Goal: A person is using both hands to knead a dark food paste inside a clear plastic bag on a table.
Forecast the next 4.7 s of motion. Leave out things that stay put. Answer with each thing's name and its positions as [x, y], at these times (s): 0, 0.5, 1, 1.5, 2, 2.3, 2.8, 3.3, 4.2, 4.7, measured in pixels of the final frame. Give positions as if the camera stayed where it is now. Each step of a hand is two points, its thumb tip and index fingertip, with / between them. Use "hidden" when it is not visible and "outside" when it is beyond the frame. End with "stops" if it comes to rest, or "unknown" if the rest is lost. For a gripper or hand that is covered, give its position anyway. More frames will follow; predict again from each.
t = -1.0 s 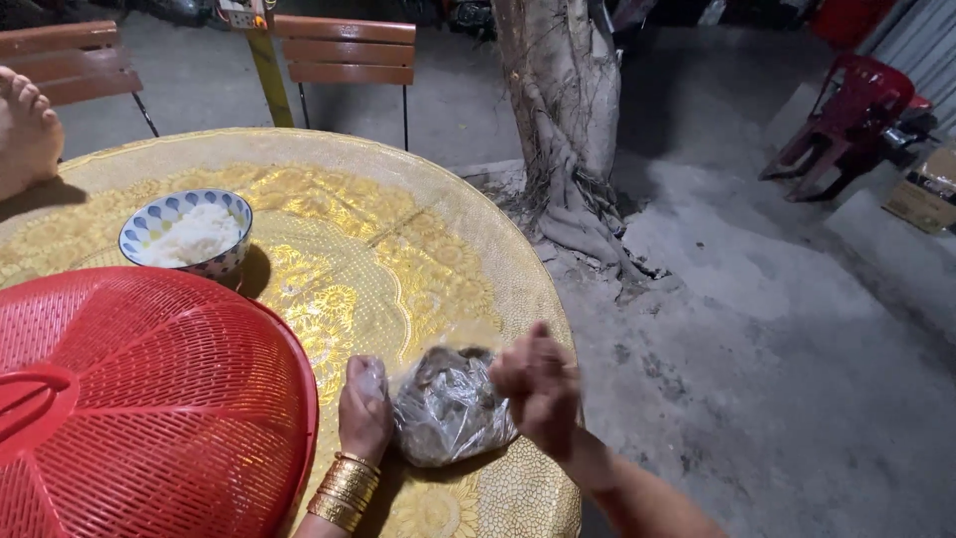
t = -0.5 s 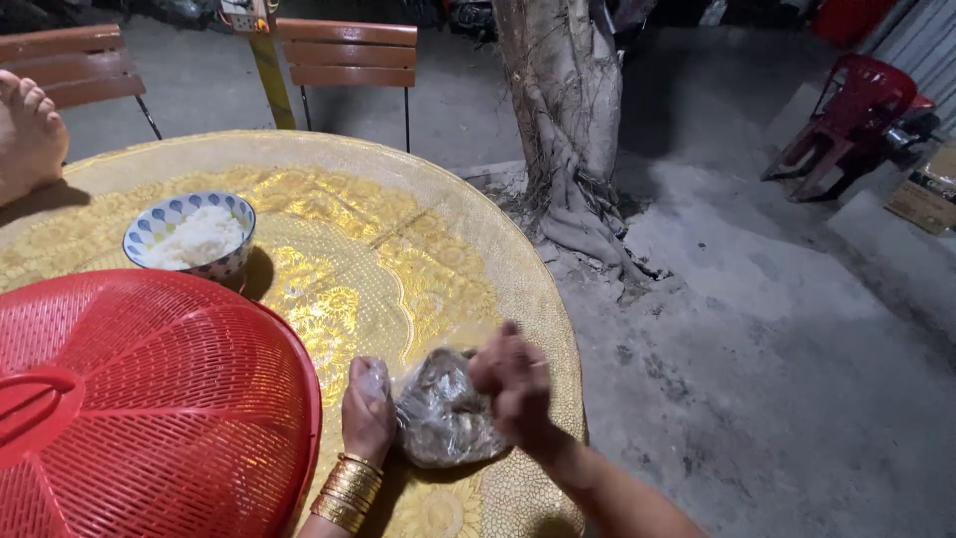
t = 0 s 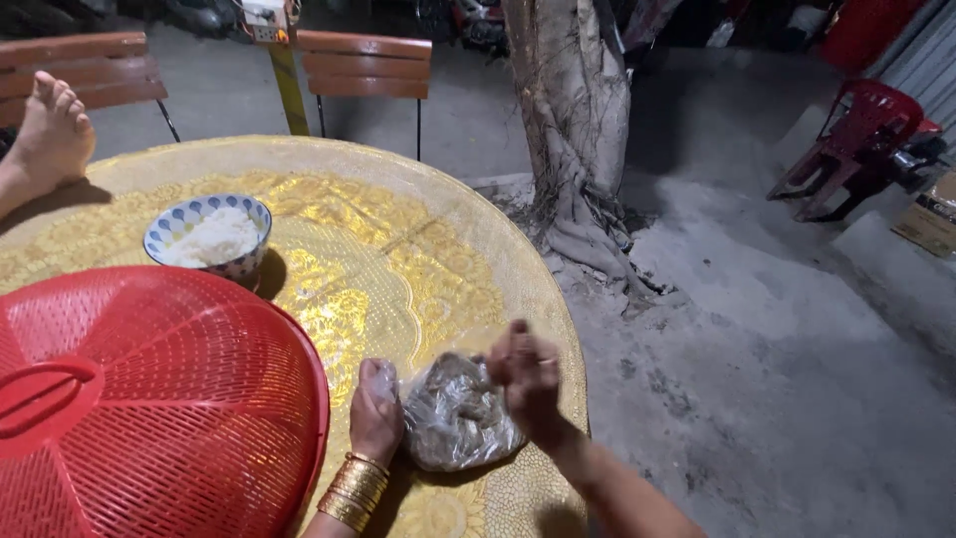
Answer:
clear plastic bag of dark food paste: [457, 414] [456, 414] [459, 411] [449, 412] [476, 405] [478, 406] [480, 406] [473, 408] [465, 415] [465, 415]
left hand: [381, 376]/[396, 378] [381, 375]/[396, 376] [378, 375]/[393, 376] [387, 361]/[398, 374] [403, 365]/[400, 383] [394, 362]/[403, 380] [397, 365]/[403, 383] [392, 361]/[402, 381] [392, 363]/[402, 380] [394, 368]/[380, 353]
right hand: [517, 340]/[508, 382] [504, 334]/[490, 373] [516, 316]/[504, 360] [455, 337]/[461, 365] [421, 379]/[422, 420] [428, 369]/[411, 403] [439, 350]/[419, 402] [441, 375]/[440, 397] [533, 307]/[511, 339] [578, 322]/[569, 357]

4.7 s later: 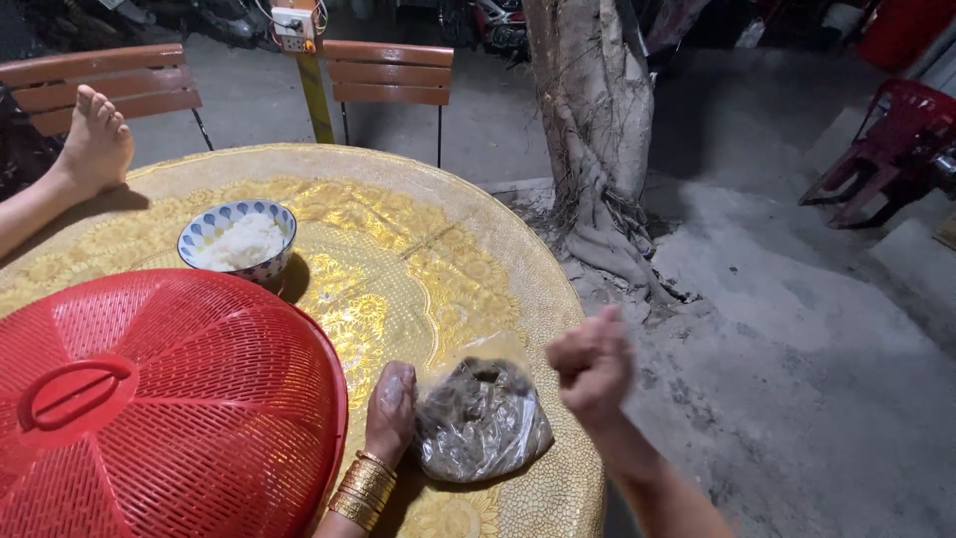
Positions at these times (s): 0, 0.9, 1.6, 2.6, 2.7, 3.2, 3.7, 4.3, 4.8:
clear plastic bag of dark food paste: [478, 421] [470, 427] [473, 423] [466, 409] [460, 406] [489, 427] [485, 412] [503, 426] [483, 463]
left hand: [409, 372]/[396, 357] [401, 372]/[410, 392] [395, 373]/[406, 389] [379, 351]/[390, 361] [394, 330]/[397, 350] [504, 322]/[508, 334] [509, 290]/[514, 309] [562, 263]/[550, 269] [538, 309]/[542, 306]
right hand: [592, 333]/[582, 367] [477, 334]/[494, 368] [506, 338]/[502, 339] [557, 361]/[538, 359] [569, 376]/[542, 372] [581, 396]/[543, 385] [566, 398]/[547, 407] [566, 436]/[571, 422] [503, 464]/[505, 449]

